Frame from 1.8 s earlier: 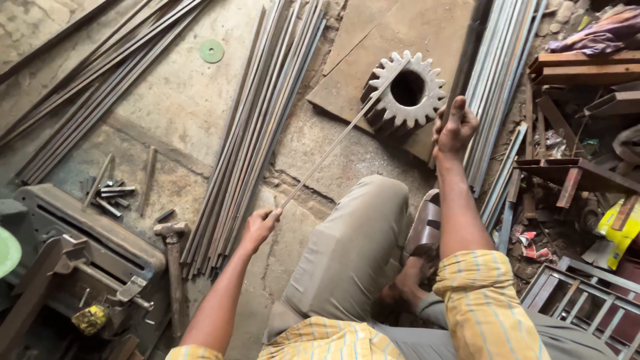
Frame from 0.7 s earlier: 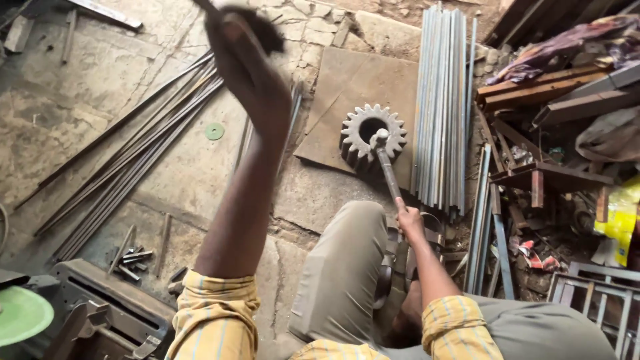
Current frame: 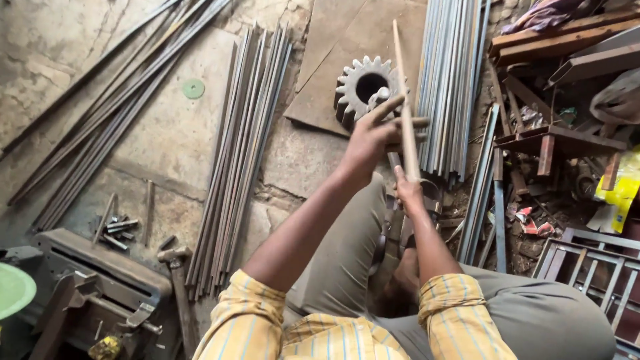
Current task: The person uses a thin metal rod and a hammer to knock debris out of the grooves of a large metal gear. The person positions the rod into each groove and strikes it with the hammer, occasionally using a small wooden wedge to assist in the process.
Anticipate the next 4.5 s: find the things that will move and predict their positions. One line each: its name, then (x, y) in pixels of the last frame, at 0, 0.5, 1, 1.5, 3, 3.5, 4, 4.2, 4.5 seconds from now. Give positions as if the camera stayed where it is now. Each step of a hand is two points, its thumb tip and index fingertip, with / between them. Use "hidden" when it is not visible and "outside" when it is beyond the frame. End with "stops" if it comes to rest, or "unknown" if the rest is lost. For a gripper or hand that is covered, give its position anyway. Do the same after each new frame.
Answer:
metal-handled hammer: (391, 145) (386, 132) (388, 124) (422, 94) (390, 81) (411, 104) (420, 81) (413, 91) (466, 53)
thin metal rod: (404, 95) (421, 84) (404, 87) (330, 121) (289, 173) (285, 187) (273, 194) (264, 203) (266, 207)
left hand: (403, 123)/(407, 95) (426, 113)/(455, 120) (399, 107)/(428, 123) (298, 163)/(294, 162) (238, 238)/(237, 236) (237, 249)/(234, 250) (220, 253)/(215, 254) (221, 258)/(215, 260) (222, 254)/(215, 260)
right hand: (397, 168)/(396, 189) (425, 175)/(419, 164) (402, 177)/(403, 182) (420, 146)/(413, 163) (400, 107)/(400, 128) (428, 124)/(421, 137) (431, 107)/(429, 115) (434, 117)/(432, 127) (457, 88)/(453, 104)

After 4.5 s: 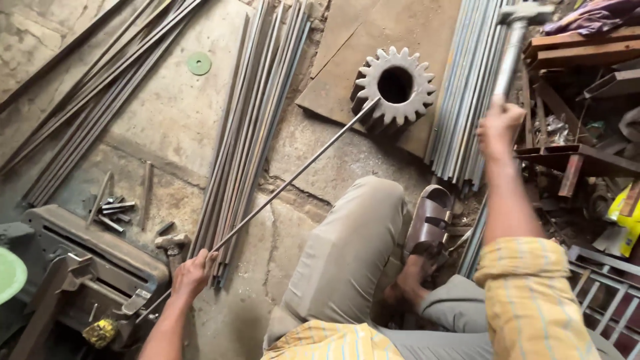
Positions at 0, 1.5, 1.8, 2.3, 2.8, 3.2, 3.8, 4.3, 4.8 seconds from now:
metal-handled hammer: (509, 62) (415, 139) (412, 144) (420, 148) (437, 96) (422, 109) (423, 129) (420, 133) (427, 149)
thin metal rod: (264, 204) (481, 116) (470, 119) (411, 112) (361, 103) (370, 107) (457, 107) (489, 108) (418, 114)
left hand: (215, 254)/(207, 259) (484, 153)/(509, 179) (475, 154)/(509, 181) (396, 175)/(411, 183) (318, 177)/(319, 185) (320, 187)/(321, 195) (457, 168)/(489, 163) (488, 139)/(513, 160) (406, 138)/(422, 152)
right hand: (491, 102)/(483, 119) (423, 177)/(427, 177) (421, 172)/(425, 175) (424, 173)/(410, 188) (436, 154)/(425, 165) (419, 149)/(416, 171) (423, 192)/(426, 193) (416, 193)/(431, 181) (430, 181)/(421, 202)

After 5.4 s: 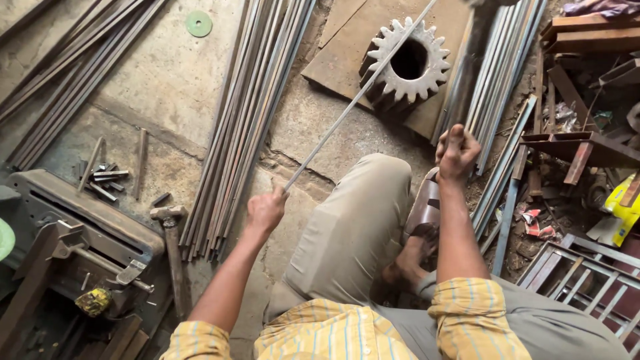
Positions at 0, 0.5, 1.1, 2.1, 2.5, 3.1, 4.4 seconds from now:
metal-handled hammer: (468, 65) (432, 110) (425, 115) (419, 119) (424, 113) (463, 70) (405, 149)
thin metal rod: (360, 94) (364, 105) (513, 70) (515, 59) (466, 63) (397, 52) (496, 17)
left hand: (287, 194)/(281, 194) (295, 207)/(287, 208) (521, 145)/(533, 119) (535, 99)/(545, 142) (457, 124)/(461, 156) (356, 121)/(356, 130) (450, 108)/(452, 103)
right hand: (458, 130)/(442, 144) (429, 145)/(424, 165) (427, 163)/(422, 177) (425, 164)/(427, 180) (427, 156)/(422, 177) (456, 128)/(436, 146) (404, 199)/(395, 210)

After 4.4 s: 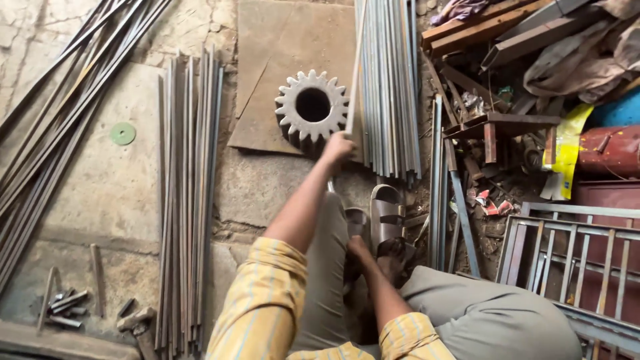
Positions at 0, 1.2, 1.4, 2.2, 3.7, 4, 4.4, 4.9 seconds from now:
metal-handled hammer: (332, 190) (323, 186) (325, 185) (327, 190) (315, 185) (316, 186) (321, 184) (329, 189)
thin metal rod: hidden hidden hidden (199, 174) (334, 113) (332, 110) (334, 106) (347, 119)
left hand: (353, 144)/(355, 139) (208, 245)/(188, 235) (213, 244)/(192, 235) (206, 250)/(201, 248) (342, 172)/(367, 154) (346, 164)/(367, 161) (351, 156)/(380, 144) (355, 142)/(380, 140)

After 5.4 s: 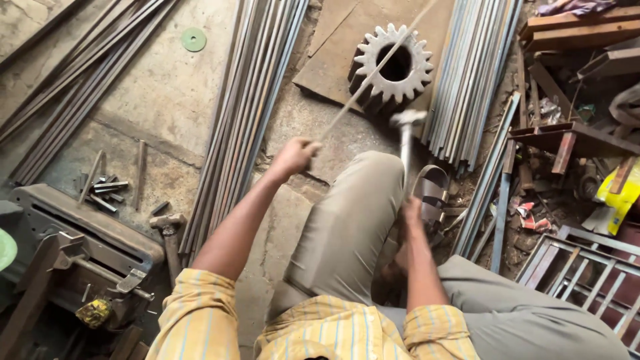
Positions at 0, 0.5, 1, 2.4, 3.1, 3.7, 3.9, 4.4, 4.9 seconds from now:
metal-handled hammer: (406, 155) (446, 61) (443, 22) (397, 158) stops
thin metal rod: (374, 73) (362, 75) (374, 49) (390, 41) (391, 36) (391, 35) (387, 41) (384, 43) (381, 43)
left hand: (322, 143)/(321, 148) (300, 135)/(296, 135) (321, 116)/(318, 119) (308, 146)/(311, 146) (310, 149)/(318, 142) (307, 148)/(314, 133) (310, 140)/(301, 128) (313, 139)/(312, 140) (312, 142)/(309, 141)
right hand: (401, 192)/(395, 199) (428, 119)/(426, 124) (427, 83)/(420, 102) (394, 169)/(392, 185) (397, 168)/(402, 179) stops

